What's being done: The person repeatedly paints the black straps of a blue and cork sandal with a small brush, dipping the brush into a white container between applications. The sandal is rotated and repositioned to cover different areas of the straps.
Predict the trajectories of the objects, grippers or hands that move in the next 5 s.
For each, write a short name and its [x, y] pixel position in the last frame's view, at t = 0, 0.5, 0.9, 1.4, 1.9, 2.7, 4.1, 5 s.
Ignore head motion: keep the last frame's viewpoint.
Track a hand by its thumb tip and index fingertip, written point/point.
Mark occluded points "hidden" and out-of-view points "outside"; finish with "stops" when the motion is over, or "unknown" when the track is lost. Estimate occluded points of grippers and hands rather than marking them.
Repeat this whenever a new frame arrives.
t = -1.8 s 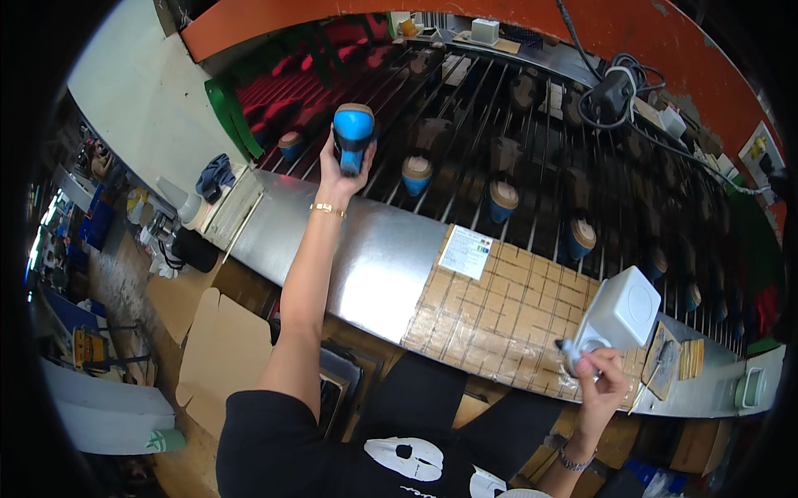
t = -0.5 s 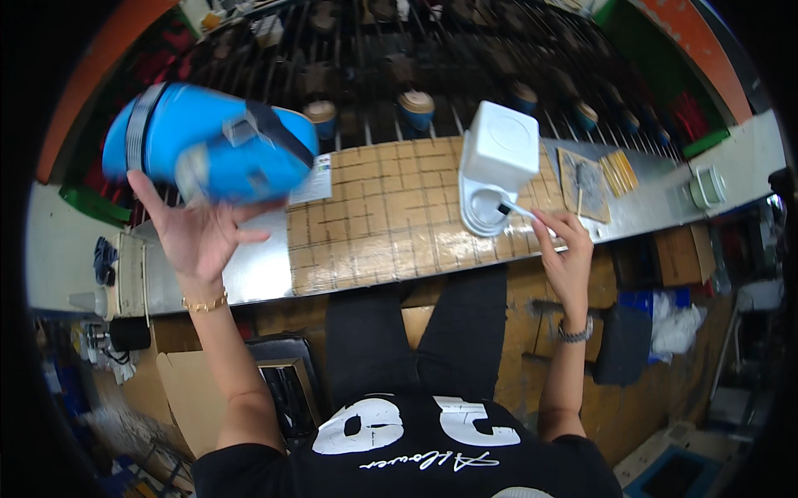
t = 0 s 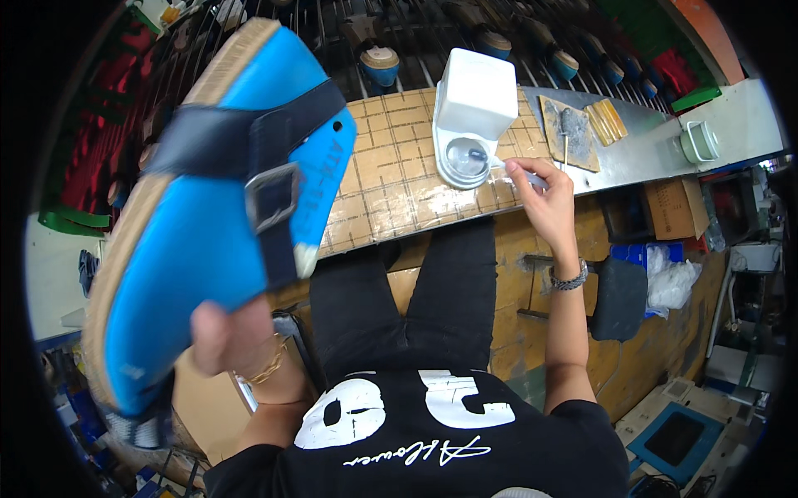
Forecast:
small white glue brush: [501, 166] [488, 141] [441, 141] [455, 190] [445, 224] [439, 169] [441, 297] [399, 264]
cork sandal on blue last: [218, 224] [394, 241] [410, 239] [412, 246] [391, 228] [396, 244] [381, 253] [357, 224]
left hand: [243, 269]/[162, 192] [388, 231]/[342, 183] [385, 223]/[356, 192] [385, 239]/[349, 209] [367, 213]/[337, 184] [353, 250]/[316, 197] [269, 200]/[353, 149] [352, 184]/[263, 147]
right hand: [510, 166]/[509, 163] [515, 158]/[517, 134] [488, 151]/[482, 124] [498, 185]/[486, 163] [471, 213]/[468, 186] [486, 171]/[478, 142] [465, 296]/[464, 266] [439, 258]/[430, 235]

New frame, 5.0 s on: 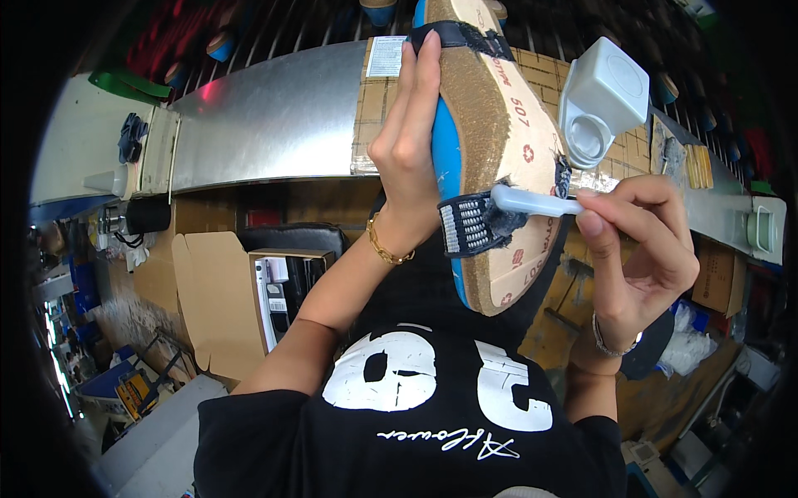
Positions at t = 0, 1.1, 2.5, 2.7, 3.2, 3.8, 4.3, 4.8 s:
small white glue brush: [542, 204] [513, 253] [544, 271] [546, 257] [551, 215] [535, 200] [609, 91] [602, 151]
cork sandal on blue last: [496, 149] [483, 137] [446, 173] [436, 168] [490, 149] [498, 152] [462, 162] [393, 135]
left hand: [498, 110]/[435, 28] [463, 93]/[406, 24] [458, 102]/[455, 59] [454, 109]/[448, 62] [481, 107]/[432, 32] [489, 108]/[433, 39] [447, 117]/[391, 51] [316, 73]/[455, 66]
right hand: [580, 215]/[593, 187] [558, 261]/[563, 239] [565, 247]/[570, 228] [560, 257]/[567, 224] [572, 226]/[591, 192] [569, 217]/[583, 191] [626, 134]/[635, 115] [620, 167]/[622, 160]

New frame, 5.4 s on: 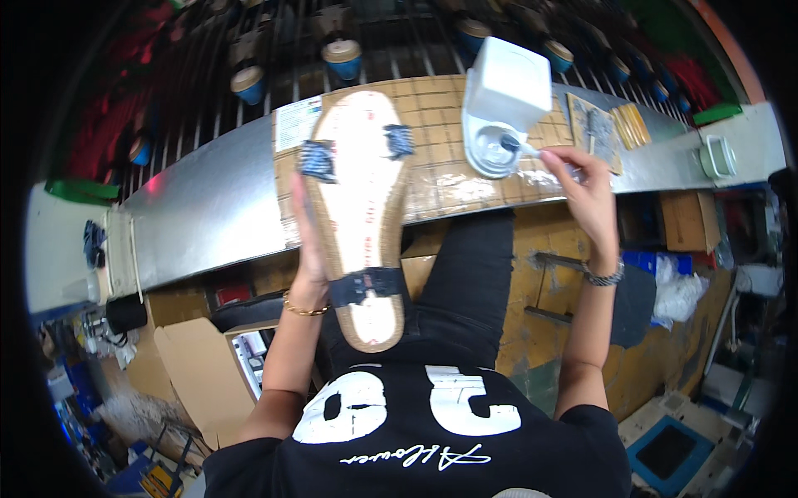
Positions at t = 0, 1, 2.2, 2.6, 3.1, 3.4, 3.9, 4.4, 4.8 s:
small white glue brush: [529, 151] [464, 188] [441, 176] [440, 159] [434, 219] [430, 276] [402, 245] [408, 262] [426, 259]
cork sandal on blue last: [359, 214] [422, 214] [391, 216] [397, 222] [390, 234] [394, 229] [340, 209] [357, 217] [344, 215]
left hand: [281, 176]/[348, 154] [326, 231]/[436, 206] [295, 187]/[408, 139] [290, 158]/[409, 119] [262, 151]/[402, 108] [250, 158]/[358, 113] [225, 162]/[330, 116] [231, 161]/[338, 115] [205, 180]/[292, 123]
right hand: [545, 157]/[542, 155] [505, 185]/[505, 161] [504, 210]/[504, 184] [474, 162]/[474, 137] [475, 205]/[463, 189] [482, 256]/[456, 243] [436, 229]/[424, 215] [441, 246]/[422, 229] [456, 265]/[445, 238]

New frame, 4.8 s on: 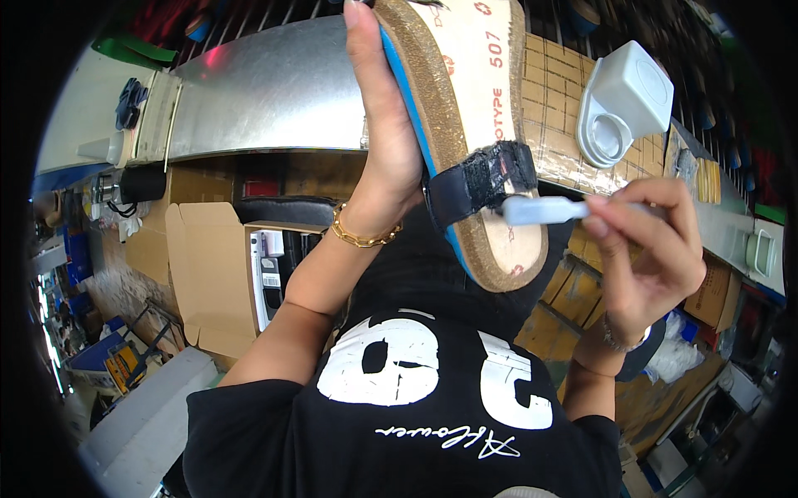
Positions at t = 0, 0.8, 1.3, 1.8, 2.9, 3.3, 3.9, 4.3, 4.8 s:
small white glue brush: [551, 210] [516, 286] [528, 266] [573, 232] [696, 179] [694, 180] [596, 113] [709, 161] [653, 189]
cork sandal on blue last: [464, 131] [476, 128] [492, 153] [489, 145] [491, 139] [497, 136] [494, 170] [458, 145] [223, 1]
left hand: [320, 29]/[432, 19] [391, 1]/[496, 25] [452, 7]/[537, 54] [467, 25]/[529, 65] [456, 45]/[516, 87] [472, 41]/[521, 88] [496, 85]/[505, 130] [433, 63]/[474, 101] [198, 13]/outside
right hand: [572, 229]/[588, 196] [553, 265]/[548, 254] [549, 257]/[555, 237] [581, 222]/[569, 196] [679, 175]/[684, 175] [671, 176]/[676, 188] [592, 134]/[568, 122] [678, 162]/[656, 127] [634, 188]/[654, 184]

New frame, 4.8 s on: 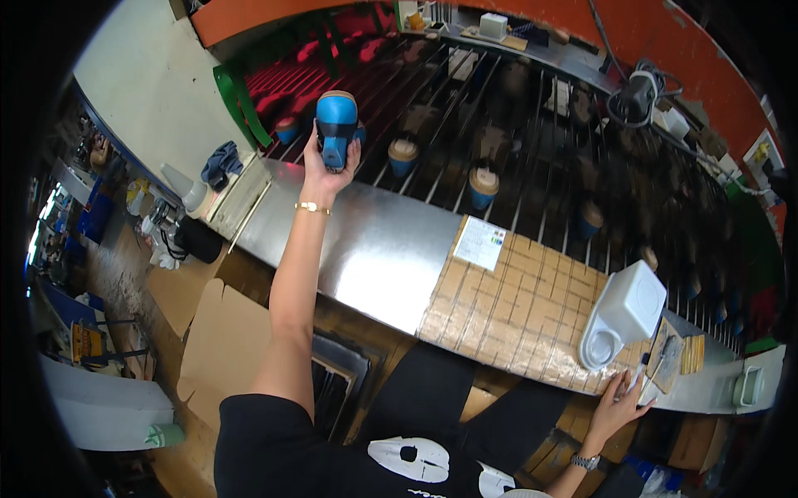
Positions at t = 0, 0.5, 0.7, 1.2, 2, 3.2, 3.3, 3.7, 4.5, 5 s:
small white glue brush: [637, 376] [673, 396] [673, 389] [693, 414] [680, 389] [607, 353] [608, 358] [628, 346] [625, 366] [609, 402]
cork sandal on blue last: [335, 129] [314, 130] [304, 130] [318, 133] [332, 134] hidden hidden hidden hidden hidden
cork sandal on blue last: [407, 144] [407, 144] [407, 144] [407, 144] [407, 144] [509, 295] [512, 310] [506, 380] [556, 388] [557, 389]
left hand: [311, 125]/[352, 133] [300, 117]/[307, 123] [304, 118]/[287, 131] [333, 134]/[293, 137] [392, 132]/[367, 93] [391, 315]/[428, 223] [440, 330]/[438, 231] [525, 367]/[505, 302] [527, 366]/[511, 302] [530, 368]/[515, 304]
right hand: [620, 377]/[639, 371] [652, 385]/[652, 380] [655, 382]/[654, 375] [677, 393]/[664, 410] [676, 393]/[654, 374] [618, 362]/[621, 360] [618, 366]/[619, 365] [636, 361]/[641, 353] [645, 373]/[658, 364] [632, 397]/[642, 385]

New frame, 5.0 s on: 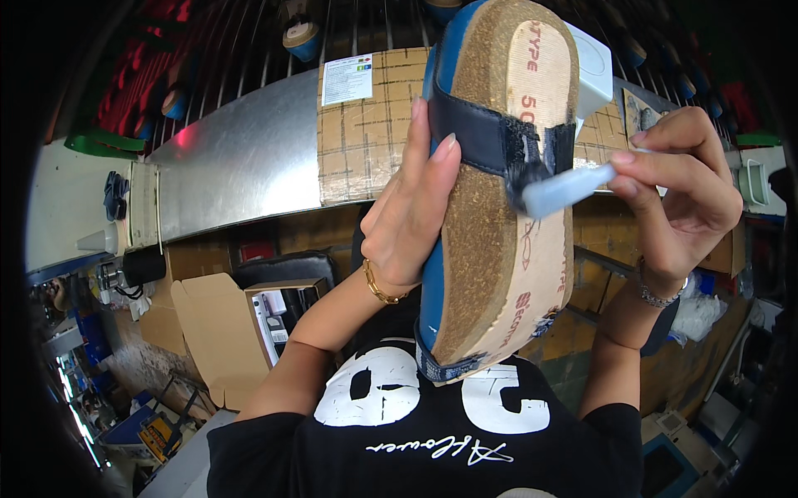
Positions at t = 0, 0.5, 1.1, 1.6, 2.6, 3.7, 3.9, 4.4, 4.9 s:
small white glue brush: [574, 186] [548, 143] [559, 195] [523, 272] [511, 220] [473, 290] [484, 297] [499, 247] [585, 138]
cork sandal on blue last: [499, 193] [482, 177] [481, 185] [487, 189] [466, 172] [431, 171] [425, 179] [398, 193] [376, 152]
left hand: [448, 179]/[387, 112] [453, 165]/[387, 101] [470, 153]/[399, 82] [460, 134]/[383, 67] [440, 111]/[366, 49] [423, 129]/[389, 69] [415, 128]/[397, 71] [364, 136]/[389, 88] [252, 138]/[356, 78]
right hand: [610, 171]/[616, 145] [588, 159]/[595, 135] [589, 192]/[599, 164] [540, 269]/[567, 243] [543, 212]/[557, 181] [485, 288]/[490, 269] [497, 286]/[505, 268] [518, 250]/[531, 221] [603, 149]/[605, 141]

